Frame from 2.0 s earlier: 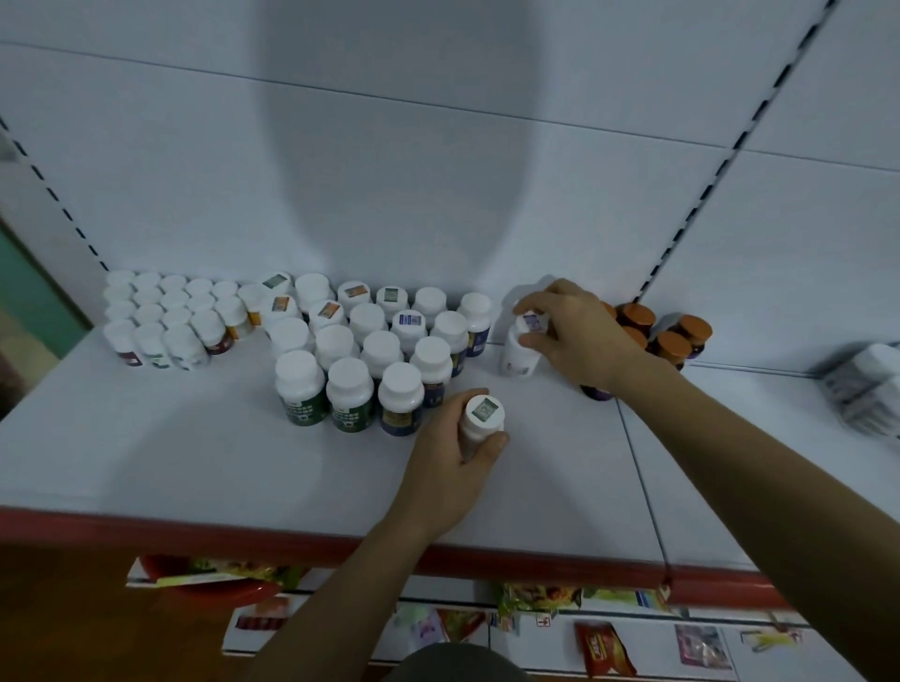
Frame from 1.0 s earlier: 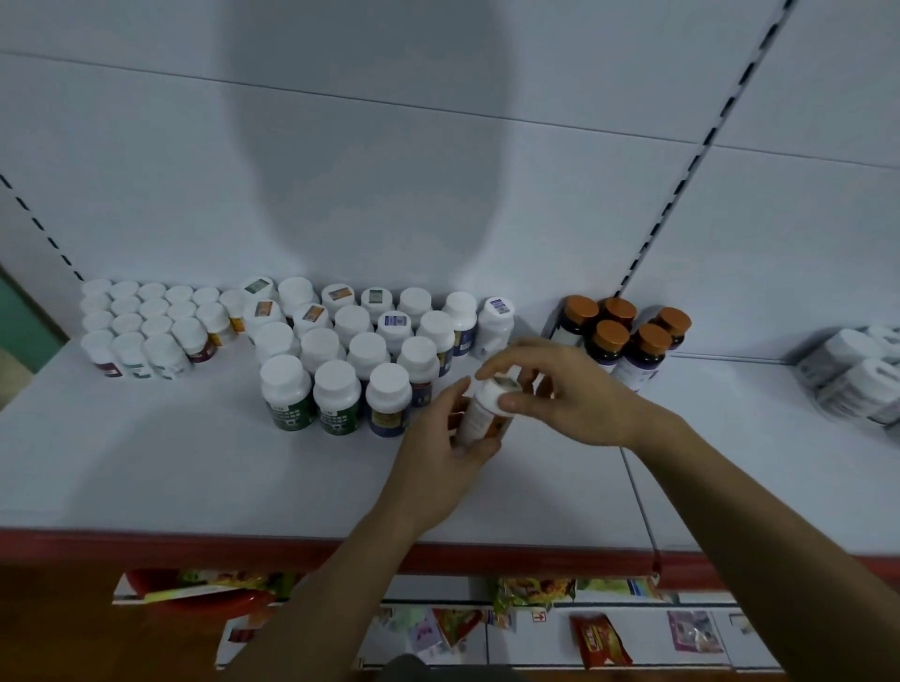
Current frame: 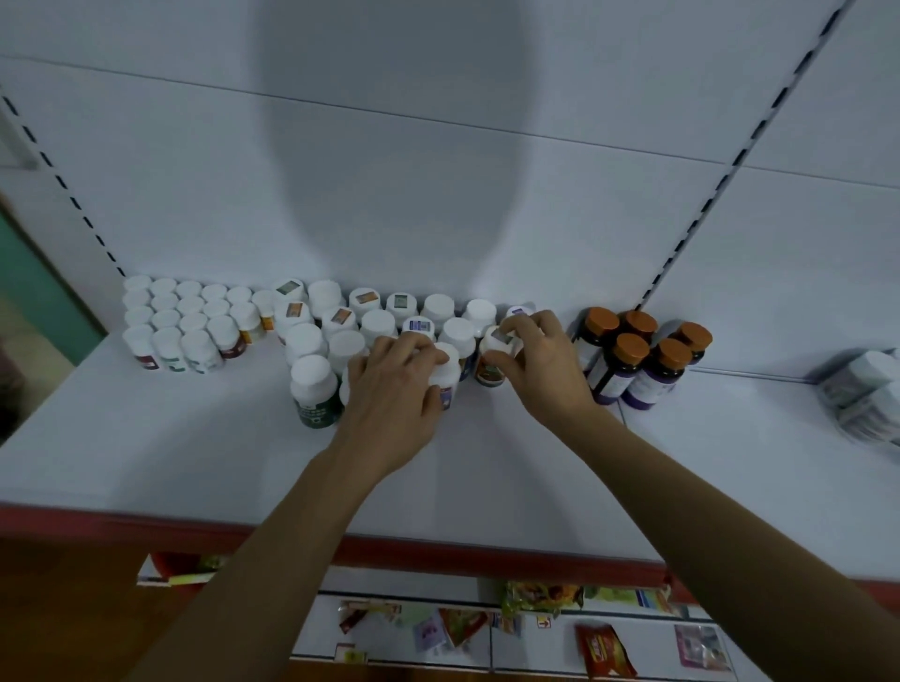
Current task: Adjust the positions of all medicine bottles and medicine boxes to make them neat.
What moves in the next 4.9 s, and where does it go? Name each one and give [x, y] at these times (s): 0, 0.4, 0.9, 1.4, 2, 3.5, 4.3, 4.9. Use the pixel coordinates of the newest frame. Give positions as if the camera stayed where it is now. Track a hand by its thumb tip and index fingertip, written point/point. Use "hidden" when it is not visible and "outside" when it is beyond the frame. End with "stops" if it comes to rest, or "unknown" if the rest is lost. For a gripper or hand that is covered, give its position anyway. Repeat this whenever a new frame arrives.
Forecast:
white bottle with orange-green label: hidden hidden outside outside outside [716, 604] [407, 457] [432, 451]
white bottle with blue-purple label: hidden hidden outside outside outside [758, 443] [482, 374] [486, 385]
left hand: [431, 389]/[439, 360] [618, 410]/[616, 388] outside outside outside [744, 602]/[684, 551] [434, 474]/[408, 403] [443, 475]/[431, 419]
right hand: [492, 353]/[505, 329] [722, 464]/[729, 436] outside outside outside [786, 426]/[795, 403] [490, 374]/[473, 340] [490, 387]/[482, 355]

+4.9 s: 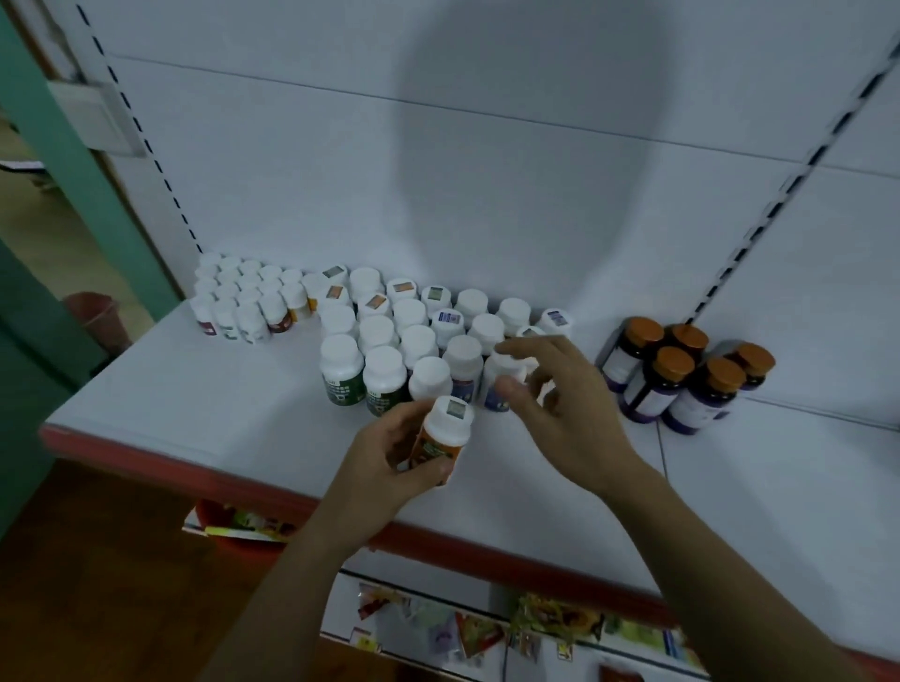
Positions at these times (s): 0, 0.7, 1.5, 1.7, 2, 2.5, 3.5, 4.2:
white bottle with orange-green label: [442, 439] [477, 403] stops
dark purple bottle with orange cap: [630, 353] [630, 353] [630, 353] [630, 353] [630, 353] [630, 353] [595, 325] outside
dark purple bottle with orange cap: [657, 384] [657, 384] [657, 384] [657, 384] [657, 384] [657, 384] [729, 381] outside
left hand: [448, 464]/[443, 406] [362, 391]/[314, 346] [392, 410]/[338, 361] [396, 410]/[339, 360] [381, 410]/[314, 362] [607, 456]/[611, 435] [606, 300]/[601, 278] outside
right hand: [500, 378]/[499, 347] [471, 397]/[462, 362] [459, 418]/[496, 399] [457, 418]/[493, 397] [487, 434]/[517, 405] [784, 422]/[796, 394] [777, 363]/[776, 337] outside

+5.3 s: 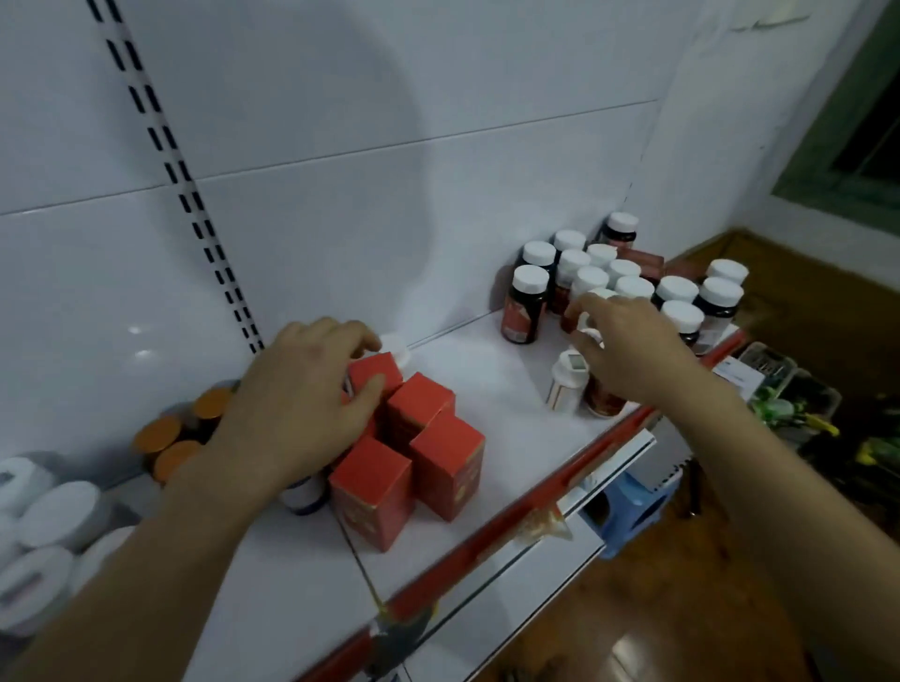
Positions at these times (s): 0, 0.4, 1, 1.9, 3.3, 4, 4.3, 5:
white bottle with orange-green label: [567, 381] [574, 373] [498, 326] hidden hidden hidden hidden hidden
white bottle with blue stripe and cap sticker: [591, 342] [593, 345] [551, 331] hidden hidden hidden hidden hidden
left hand: [381, 377]/[377, 350] [585, 387]/[554, 361] [497, 310]/[485, 305] unknown
right hand: [576, 332]/[573, 317] [585, 332]/[563, 331] [548, 313]/[532, 301] outside unknown

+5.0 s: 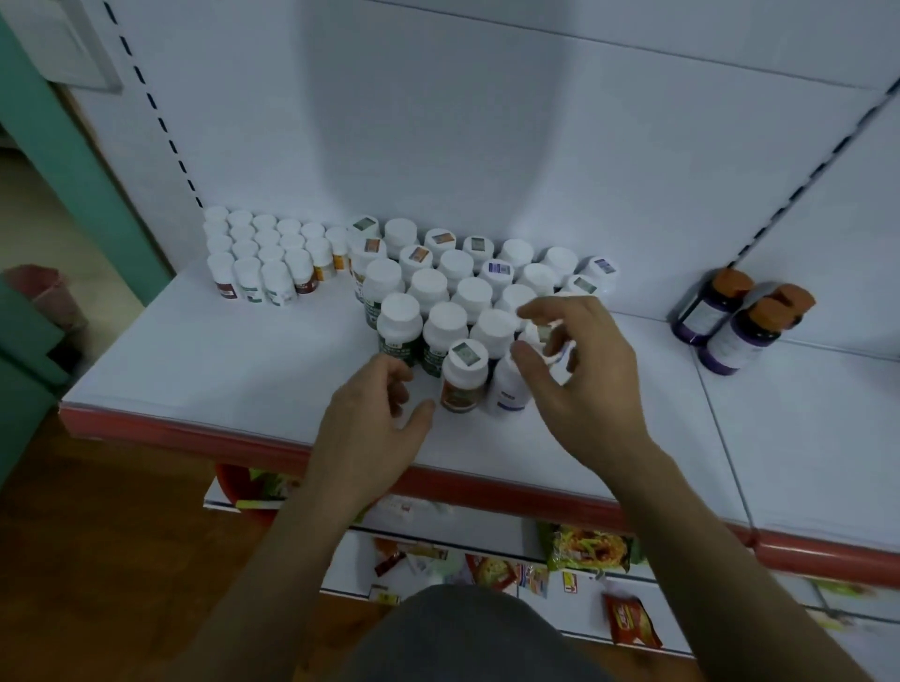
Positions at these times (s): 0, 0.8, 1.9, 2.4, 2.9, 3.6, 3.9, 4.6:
dark purple bottle with orange cap: [712, 307] [712, 307] outside outside outside outside hidden hidden
dark purple bottle with orange cap: [745, 336] [745, 336] outside outside outside outside stops
left hand: [431, 397]/[407, 372] [455, 364]/[437, 347] outside outside outside outside outside outside
right hand: [515, 347]/[523, 313] [670, 353]/[694, 324] outside outside outside outside outside outside

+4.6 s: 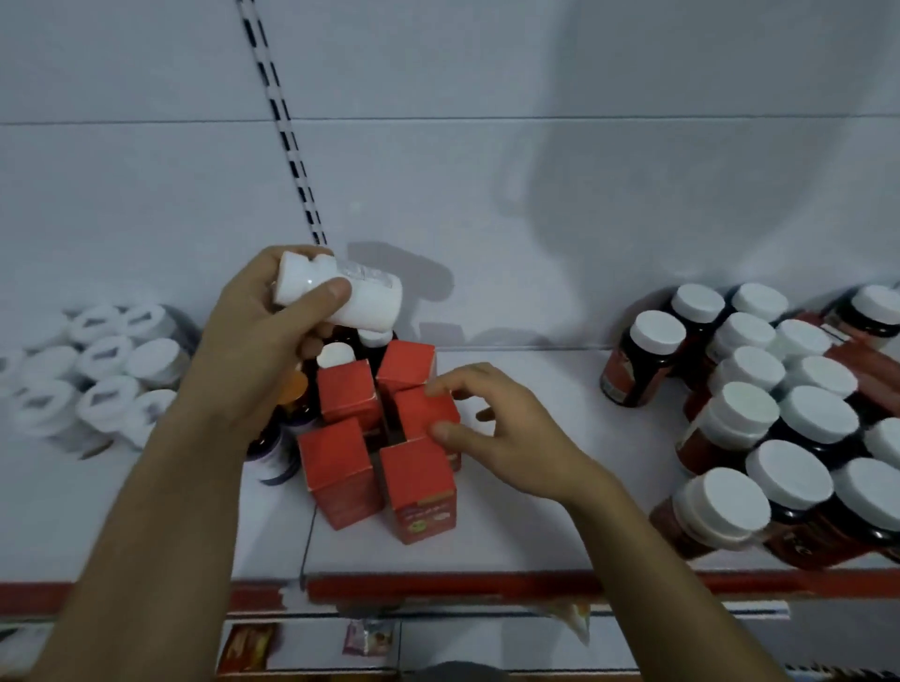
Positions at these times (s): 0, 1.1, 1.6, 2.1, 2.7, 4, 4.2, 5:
white bottle with blue-purple label: [339, 291] outside outside outside outside outside outside outside
left hand: [346, 284]/[338, 265] outside outside outside outside outside outside outside
right hand: [437, 425]/[429, 387] outside outside outside outside outside outside outside

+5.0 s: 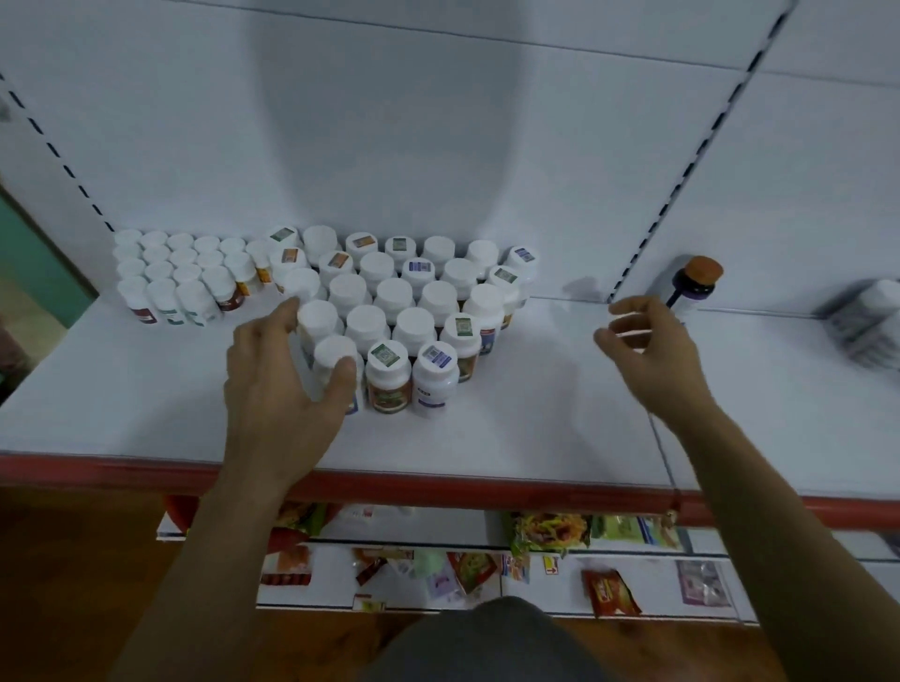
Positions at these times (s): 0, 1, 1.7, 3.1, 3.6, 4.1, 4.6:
wide white jar with lid sticker: hidden outside [765, 327] [555, 369] [616, 335] [620, 318] [609, 290]
wide white jar with plain lid: hidden outside [883, 292] [562, 280] stops
left hand: [347, 357]/[293, 303] outside [741, 310]/[757, 286] [531, 337]/[550, 328] [617, 358]/[608, 337] [627, 354]/[602, 314] [584, 370]/[571, 347]
right hand: [595, 330]/[610, 312] outside outside/[887, 277] [590, 276]/[589, 261] [655, 308]/[621, 280] [641, 292]/[617, 268] [595, 294]/[619, 269]

